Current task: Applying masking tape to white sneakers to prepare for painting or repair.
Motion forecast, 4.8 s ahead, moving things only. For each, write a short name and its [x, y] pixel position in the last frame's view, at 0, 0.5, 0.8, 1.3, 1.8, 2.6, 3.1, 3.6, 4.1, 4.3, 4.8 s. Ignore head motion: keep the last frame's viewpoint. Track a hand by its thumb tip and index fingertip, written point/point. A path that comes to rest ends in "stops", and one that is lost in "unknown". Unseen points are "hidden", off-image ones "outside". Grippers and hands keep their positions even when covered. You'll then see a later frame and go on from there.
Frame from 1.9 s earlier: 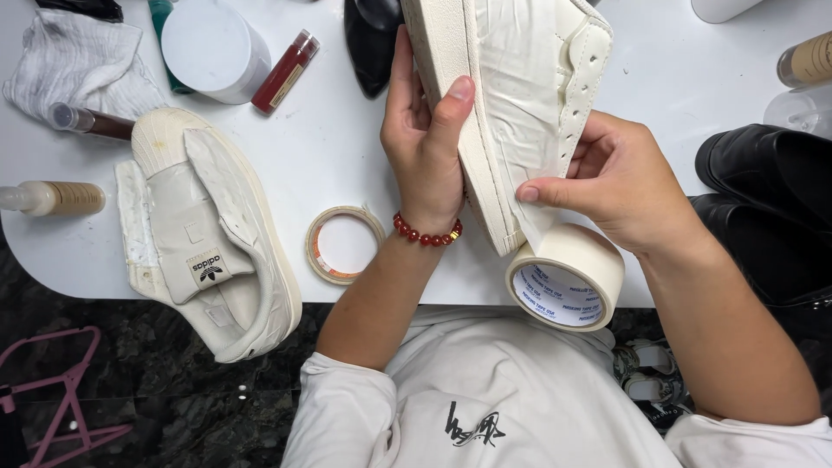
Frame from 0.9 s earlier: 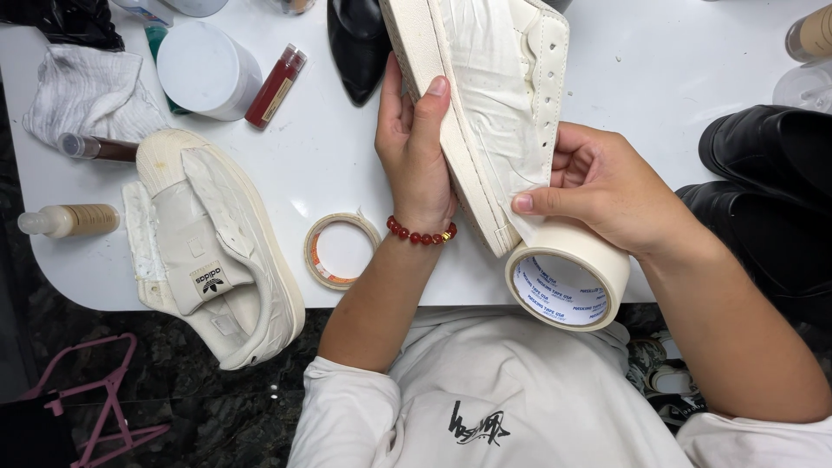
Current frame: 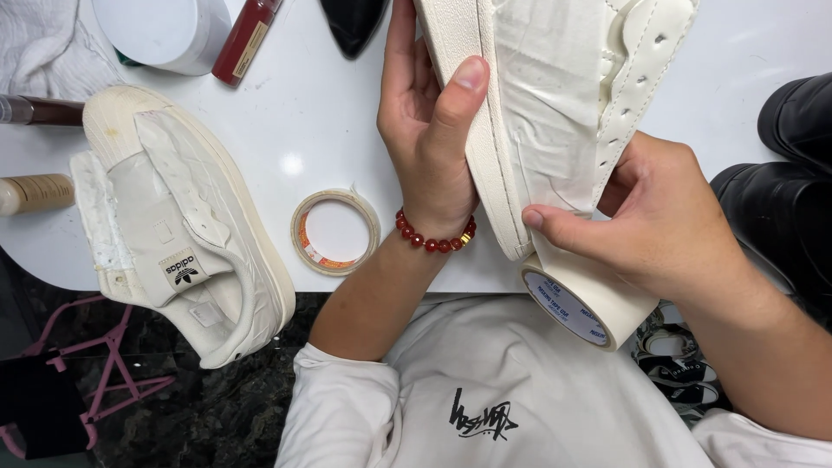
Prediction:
white sneaker covered in masking tape: [553, 91] [551, 104] [539, 110] [537, 107] [445, 124] [444, 74] [448, 67] [436, 64] [408, 98] [402, 116] [534, 195]
wide masking tape roll: [588, 292] [552, 310] [561, 326] [577, 345] [692, 451] outside outside outside outside outside [801, 252]
left hand: [472, 76]/outside [463, 60]/[451, 14] [453, 62]/[452, 13] [452, 61]/[443, 3] [401, 140]/[354, 99] [563, 214]/[582, 187] [569, 208]/[547, 206] [576, 202]/[553, 194] [585, 160]/[561, 158] [589, 166]/[559, 160] [533, 211]/[563, 156]
right hand: [534, 217]/[536, 163] [530, 238]/[540, 138] [529, 236]/[537, 148] [529, 226]/[530, 163] [544, 244]/[515, 183] [557, 246]/[566, 199] [544, 240]/[547, 232] [571, 229]/[574, 224] [675, 321]/[670, 305] [792, 223]/[790, 212] [758, 38]/[773, 30]

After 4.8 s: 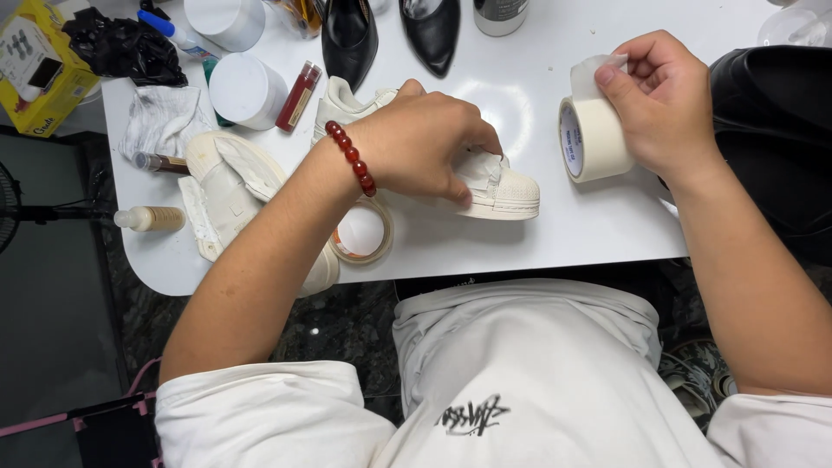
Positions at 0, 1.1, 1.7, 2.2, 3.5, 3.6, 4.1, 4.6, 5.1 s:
white sneaker covered in masking tape: [474, 179] [432, 177] [414, 95] hidden [449, 188] [449, 190] [457, 198] [457, 213] [469, 236]
wide masking tape roll: [595, 138] [615, 102] [592, 106] stops
thin tape roll with orange core: [360, 231] [360, 231] [360, 231] [371, 309] [553, 164] stops
left hand: [474, 188]/[488, 152] [495, 161]/[480, 143] outside unknown
right hand: [598, 68]/[608, 63] [592, 83]/[637, 50] [512, 182]/[524, 169] [398, 334]/[401, 308] [494, 249]/[498, 174] [494, 256]/[503, 178] [496, 278]/[513, 198] [497, 309]/[506, 230] [507, 310]/[505, 223]

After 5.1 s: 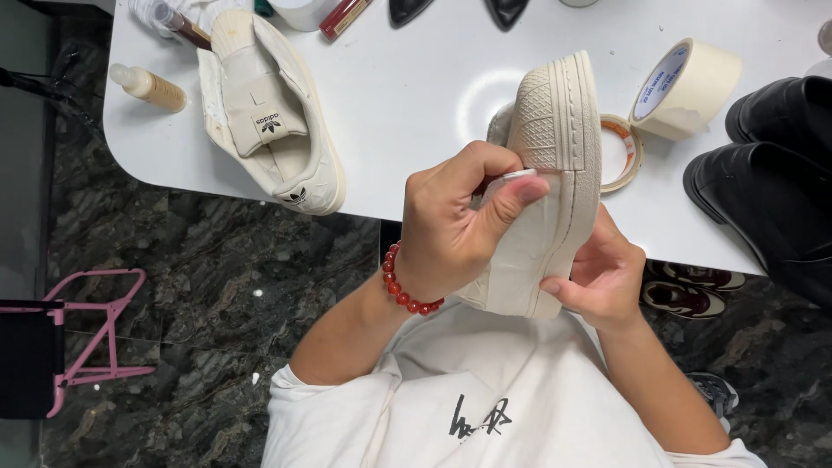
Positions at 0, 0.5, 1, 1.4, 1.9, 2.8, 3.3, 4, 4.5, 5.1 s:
white sneaker covered in masking tape: [539, 195] [542, 200] [534, 186] [542, 189] [530, 190] [518, 171] [525, 172] [536, 170] [559, 153] [562, 164]
left hand: [541, 190]/[522, 186] [516, 191]/[520, 196] [502, 198]/[501, 193] [505, 193]/[495, 171] [509, 175]/[503, 169] [532, 206]/[496, 151] [512, 160]/[519, 143] [532, 236]/[507, 139] [535, 246]/[489, 178] [536, 254]/[519, 174]
right hand: [545, 282]/[560, 198] [553, 287]/[551, 225] [553, 260]/[559, 188] [547, 269]/[564, 189] [538, 265]/[559, 190] [541, 241]/[564, 178] [552, 232]/[571, 169] [560, 228]/[584, 166] [586, 216]/[612, 151] [614, 162]/[576, 126]

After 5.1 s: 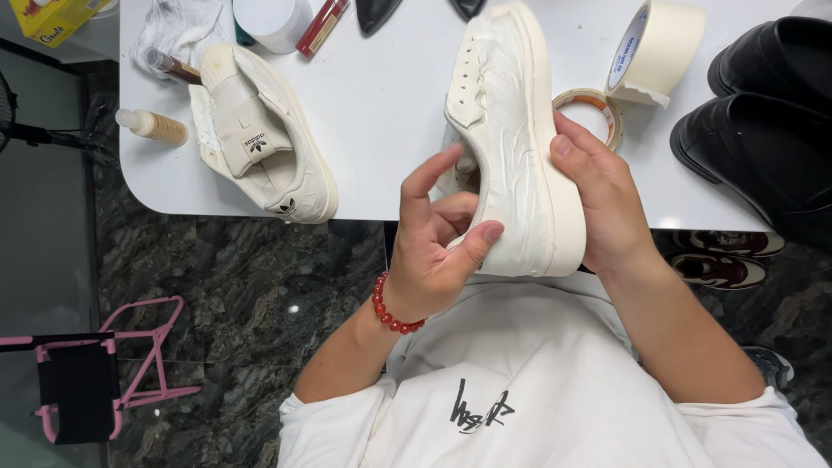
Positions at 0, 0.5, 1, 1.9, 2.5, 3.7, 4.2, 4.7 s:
white sneaker covered in masking tape: [514, 149] [519, 182] [522, 180] [508, 181] [487, 207] [488, 212] [463, 206] [457, 191]
left hand: [496, 234]/[468, 162] [545, 291]/[530, 231] [530, 270]/[515, 231] [502, 215]/[477, 202] [509, 282]/[469, 271] [533, 315]/[492, 257] [521, 303]/[481, 271] [521, 273]/[493, 263]
right hand: [563, 141]/[532, 115] [569, 147]/[520, 134] [564, 151]/[513, 137] [502, 262]/[539, 233] [515, 281]/[537, 262] [560, 290]/[570, 209] [538, 287]/[542, 233] [539, 268]/[552, 256]

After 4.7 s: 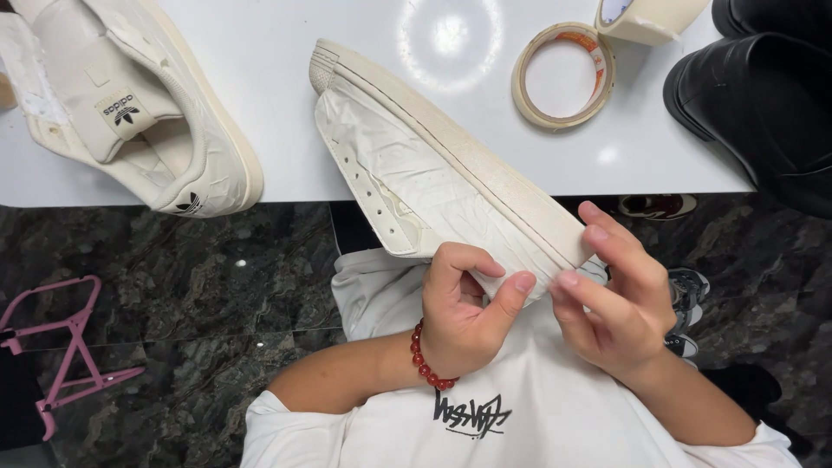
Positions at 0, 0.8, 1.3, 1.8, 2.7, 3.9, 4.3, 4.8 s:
white sneaker covered in masking tape: [442, 175] [348, 232] [350, 249] [366, 242] [382, 238] [445, 188] [491, 202] [559, 204]
left hand: [526, 281]/[493, 270] [548, 276]/[567, 242] [486, 258]/[501, 232] [426, 259]/[439, 240] [426, 264]/[437, 244] [550, 318]/[558, 274] [565, 340]/[585, 286] [561, 345]/[578, 285]
right hand: [549, 276]/[567, 265] [568, 266]/[548, 234] [562, 289]/[552, 225] [561, 300]/[541, 218] [535, 304]/[530, 219] [550, 349]/[554, 223] [575, 377]/[579, 224] [641, 292]/[720, 188]

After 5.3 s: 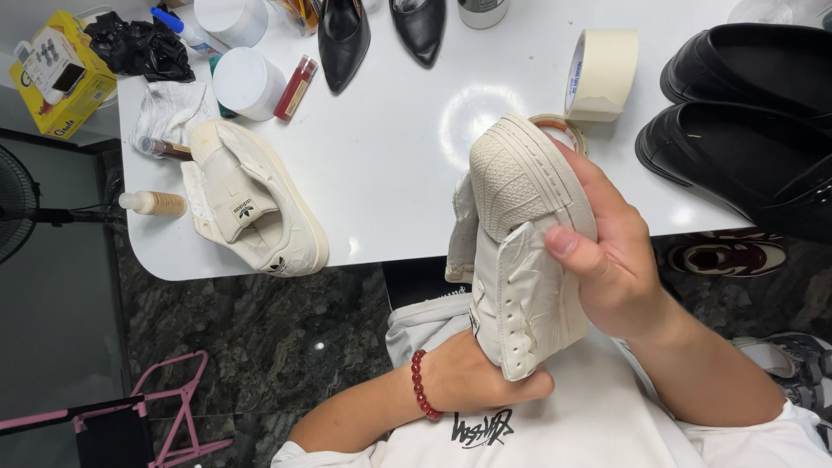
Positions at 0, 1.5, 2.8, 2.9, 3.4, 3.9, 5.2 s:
white sneaker covered in masking tape: [526, 247] [540, 228] [515, 195] [511, 193] [492, 189] [492, 228] [491, 241]
left hand: [526, 383]/[534, 378] [508, 267]/[526, 221] [496, 242]/[512, 241] [498, 239]/[518, 243] [486, 205]/[476, 157] [489, 212]/[485, 171] [478, 274]/[482, 203]
right hand: [552, 233]/[542, 144] [556, 301]/[551, 142] [555, 273]/[520, 119] [553, 269]/[516, 115] [550, 196]/[498, 107] [567, 171]/[498, 141] [537, 175]/[478, 152]

